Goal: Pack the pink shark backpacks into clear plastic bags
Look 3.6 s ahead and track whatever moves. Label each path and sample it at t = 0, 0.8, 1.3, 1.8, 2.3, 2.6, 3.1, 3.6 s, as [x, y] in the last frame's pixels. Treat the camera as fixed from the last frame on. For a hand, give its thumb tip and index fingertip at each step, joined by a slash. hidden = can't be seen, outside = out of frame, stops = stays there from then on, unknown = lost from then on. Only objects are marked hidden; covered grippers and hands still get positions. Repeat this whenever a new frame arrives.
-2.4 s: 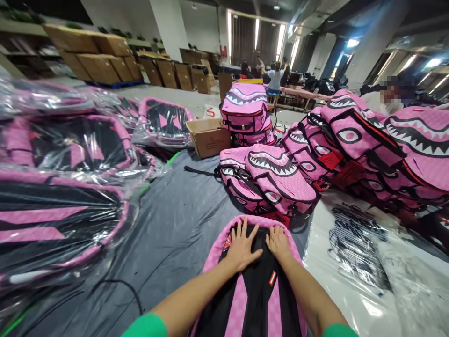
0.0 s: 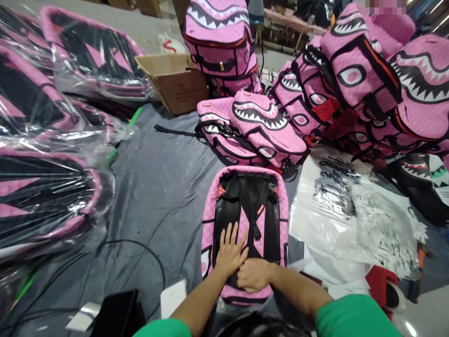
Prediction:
pink shark backpack: [246, 234] [246, 258] [242, 240] [244, 233] [245, 258] stops
clear plastic bag: [330, 201] [330, 201] [330, 201] [327, 203] [323, 229] [289, 247] [310, 263] [318, 283]
left hand: [243, 245]/[248, 229] [249, 235]/[253, 219] [250, 236]/[249, 220] [250, 238]/[248, 220] [259, 236]/[263, 228] [243, 265]/[242, 259] [247, 258]/[256, 242] [242, 279]/[250, 261]
right hand: [241, 291]/[241, 286] [251, 264]/[248, 252] [302, 221]/[303, 218] [324, 207]/[325, 210] [275, 223]/[274, 227] [247, 266]/[247, 268] [256, 268]/[258, 263] [365, 301]/[357, 295]

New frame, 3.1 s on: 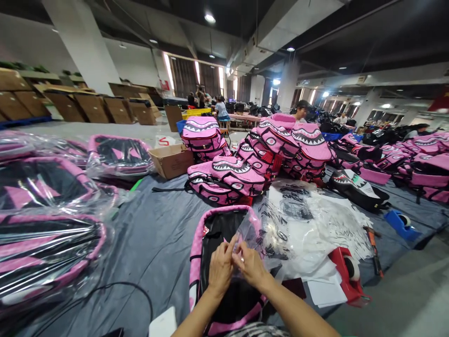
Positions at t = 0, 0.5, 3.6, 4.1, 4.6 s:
pink shark backpack: [226, 267] [226, 267] [239, 271] [241, 244] [241, 244]
clear plastic bag: [270, 239] [276, 247] [240, 276] [235, 255] [236, 257]
left hand: [228, 254]/[234, 240] [223, 258]/[229, 252] unknown
right hand: [234, 255]/[236, 253] [315, 257]/[311, 258] [267, 296]/[269, 297] [290, 312]/[295, 301] [289, 314]/[286, 314]

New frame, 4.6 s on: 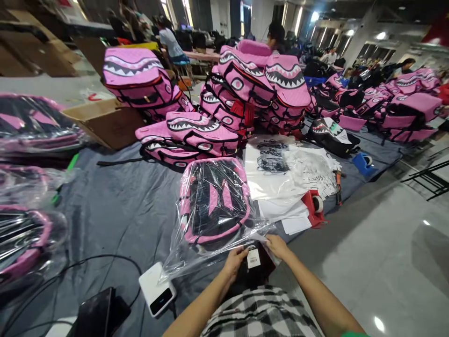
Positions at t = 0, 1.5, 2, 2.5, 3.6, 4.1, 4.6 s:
clear plastic bag: [214, 213] [215, 213] [220, 212] [221, 212] [223, 230] [224, 224] [224, 226]
left hand: [252, 248]/[250, 252] [254, 257]/[262, 255] [254, 212]/[258, 208] [258, 237]/[262, 229] unknown
right hand: [266, 244]/[264, 244] [261, 229]/[258, 219] [269, 213]/[262, 213] [281, 237]/[279, 240] [288, 267]/[293, 274] [274, 245]/[278, 249] [280, 236]/[281, 243]

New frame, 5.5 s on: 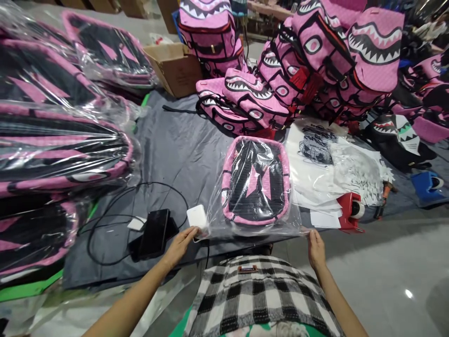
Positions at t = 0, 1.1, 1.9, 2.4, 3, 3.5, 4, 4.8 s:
left hand: [198, 228]/[202, 235] [248, 215]/[244, 222] [252, 214]/[243, 221] unknown
right hand: [311, 230]/[304, 231] [311, 220]/[304, 222] [362, 218]/[358, 226] [361, 220]/[363, 230] [327, 217]/[323, 224] [264, 217]/[265, 216] [268, 213]/[270, 211] [357, 213]/[357, 217]

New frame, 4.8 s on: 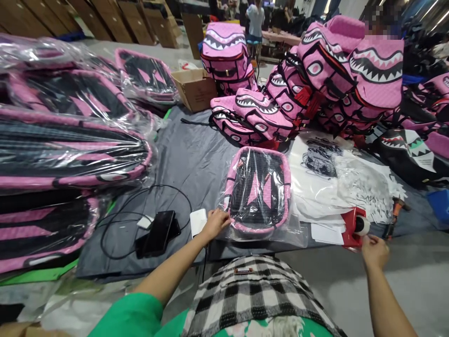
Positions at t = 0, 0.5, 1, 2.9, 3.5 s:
pink shark backpack: [257, 190] [257, 190] [257, 190] hidden outside
clear plastic bag: [257, 195] [258, 195] [259, 197] hidden outside
right hand: [361, 230]/[361, 234] [365, 242]/[367, 247] [318, 229]/[321, 240] unknown

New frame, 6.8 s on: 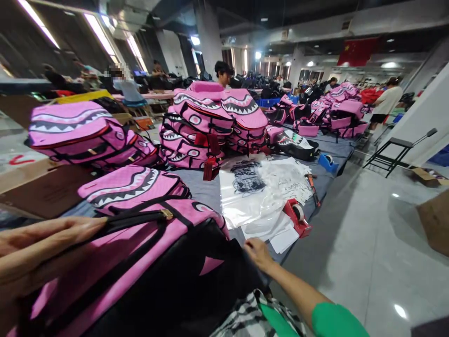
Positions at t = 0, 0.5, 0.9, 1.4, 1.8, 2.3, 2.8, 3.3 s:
pink shark backpack: [140, 274] [158, 259] stops
translucent white wrapping sheet: [283, 240] [282, 237] [283, 236] [278, 240] [249, 262] [183, 283] [8, 273] [44, 258]
right hand: [245, 241]/[245, 244] [280, 238]/[281, 242] [279, 238]/[281, 242] [271, 254]/[271, 258] [253, 270]/[243, 253] [226, 229]/[230, 233] [122, 179]/[158, 181] [147, 193]/[127, 202]

